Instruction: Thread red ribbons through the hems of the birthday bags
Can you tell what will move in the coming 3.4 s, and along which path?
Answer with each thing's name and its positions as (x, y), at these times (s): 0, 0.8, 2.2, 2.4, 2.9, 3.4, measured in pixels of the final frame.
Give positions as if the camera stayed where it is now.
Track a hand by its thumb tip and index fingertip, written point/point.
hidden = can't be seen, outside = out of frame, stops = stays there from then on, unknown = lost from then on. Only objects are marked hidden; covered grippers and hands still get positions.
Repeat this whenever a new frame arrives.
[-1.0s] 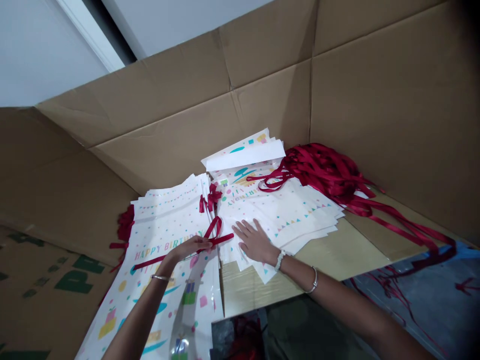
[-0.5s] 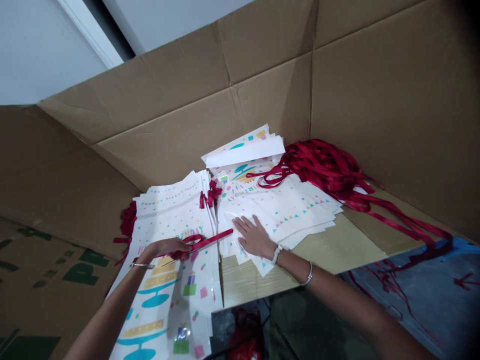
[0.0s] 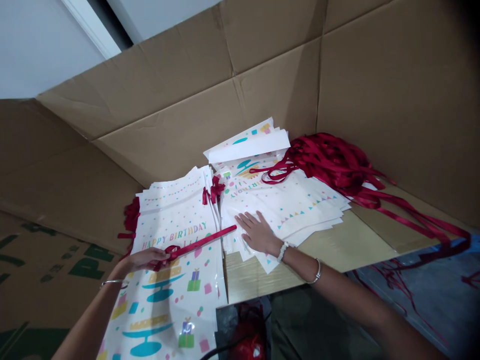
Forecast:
white birthday bag: (270, 205) (270, 205) (270, 205) (270, 205) (279, 221) (275, 210)
red ribbon: (184, 250) (198, 238) (220, 231) (214, 246) (220, 252) (220, 252)
left hand: (172, 256)/(168, 263) (204, 242)/(201, 246) (234, 223)/(232, 223) (231, 224)/(231, 220) (259, 293)/(259, 265) (223, 250)/(224, 249)
right hand: (243, 234)/(235, 218) (244, 234)/(233, 216) (243, 235)/(233, 216) (242, 233)/(233, 213) (279, 227)/(267, 212) (357, 207)/(343, 221)

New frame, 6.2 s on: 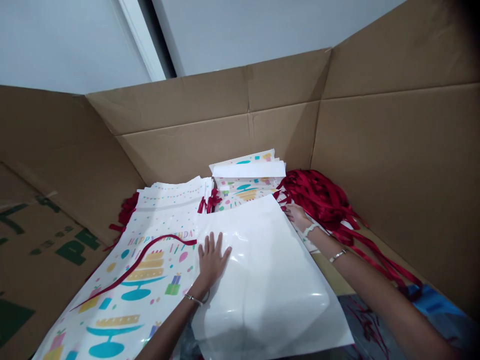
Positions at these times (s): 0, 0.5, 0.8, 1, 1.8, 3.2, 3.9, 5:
white birthday bag: (266, 280) (260, 273) (255, 270) (254, 270) (245, 274) (241, 269) (240, 264) (221, 243)
red ribbon: hidden hidden (313, 142) (307, 144) (199, 202) (253, 221) (263, 206) (294, 221)
left hand: (229, 248)/(221, 234) (222, 243)/(214, 230) (215, 241)/(208, 229) (214, 239)/(206, 228) (223, 228)/(225, 216) (244, 218)/(244, 220) (254, 226)/(253, 217) (280, 219)/(275, 218)

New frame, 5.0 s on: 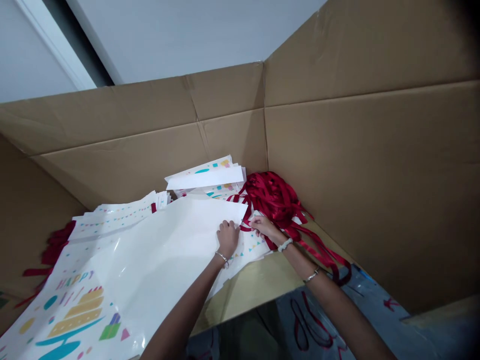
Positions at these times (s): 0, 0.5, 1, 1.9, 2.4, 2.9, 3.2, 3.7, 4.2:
white birthday bag: (173, 265) (170, 265) (167, 264) (173, 258) (171, 258) (166, 259) (163, 260) (163, 261) (162, 263)
left hand: (236, 227)/(233, 226) (230, 227)/(231, 228) (236, 226)/(229, 229) (239, 227)/(235, 231) (238, 227)/(238, 231) (237, 233)/(239, 234) (232, 230)/(234, 230) (231, 233)/(230, 236) (232, 234)/(229, 235)
right hand: (246, 218)/(248, 216) (245, 219)/(245, 216) (247, 224)/(248, 228) unknown

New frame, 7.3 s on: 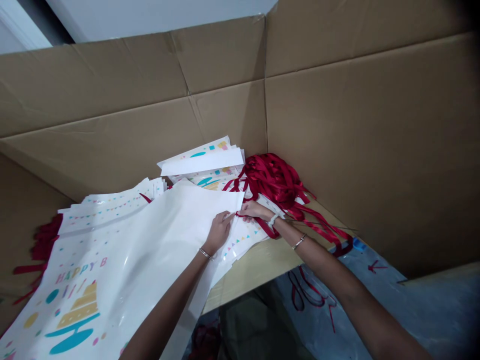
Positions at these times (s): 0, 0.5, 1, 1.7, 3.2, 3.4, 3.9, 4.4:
white birthday bag: (169, 260) (170, 260) (170, 259) (169, 261) (199, 273) (202, 272) (212, 268) (219, 267)
red ribbon: (241, 214) (243, 213) (246, 212) (260, 216) (254, 208) (255, 207) (253, 203) (253, 199)
left hand: (228, 223)/(236, 214) (227, 223)/(235, 214) (227, 224)/(234, 214) (227, 224)/(234, 213) (229, 222)/(228, 209) (199, 222)/(195, 212) (156, 242)/(155, 247) unknown

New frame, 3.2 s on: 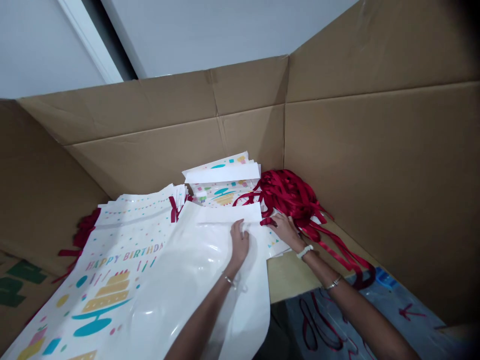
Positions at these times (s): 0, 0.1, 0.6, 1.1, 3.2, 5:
white birthday bag: (210, 280) (213, 279) (221, 278) (228, 278) (224, 277) (220, 279)
red ribbon: (268, 221) (269, 220) (267, 216) (268, 213) (157, 239) (166, 238)
left hand: (242, 233)/(243, 219) (214, 229)/(212, 219) (173, 243)/(172, 248) unknown
right hand: (269, 224)/(269, 221) (273, 223)/(274, 222) (273, 220)/(277, 212) (272, 221)/(272, 208) (240, 222)/(242, 212) (240, 222)/(242, 212)

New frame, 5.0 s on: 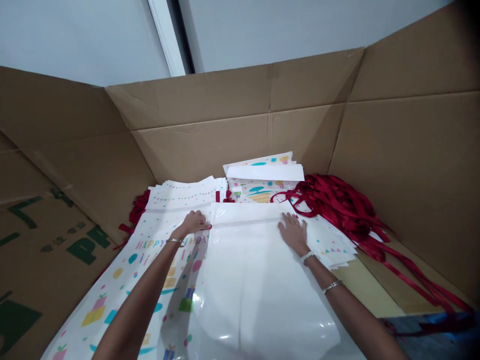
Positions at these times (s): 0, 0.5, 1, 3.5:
red ribbon: (207, 227) (207, 227) (206, 227) (200, 234)
left hand: (211, 225)/(203, 227) (206, 225)/(201, 230) (204, 227)/(198, 232) (195, 231)/(196, 238)
right hand: (282, 223)/(283, 213) (282, 223)/(283, 214) (281, 223)/(284, 213) (296, 215)/(296, 216)

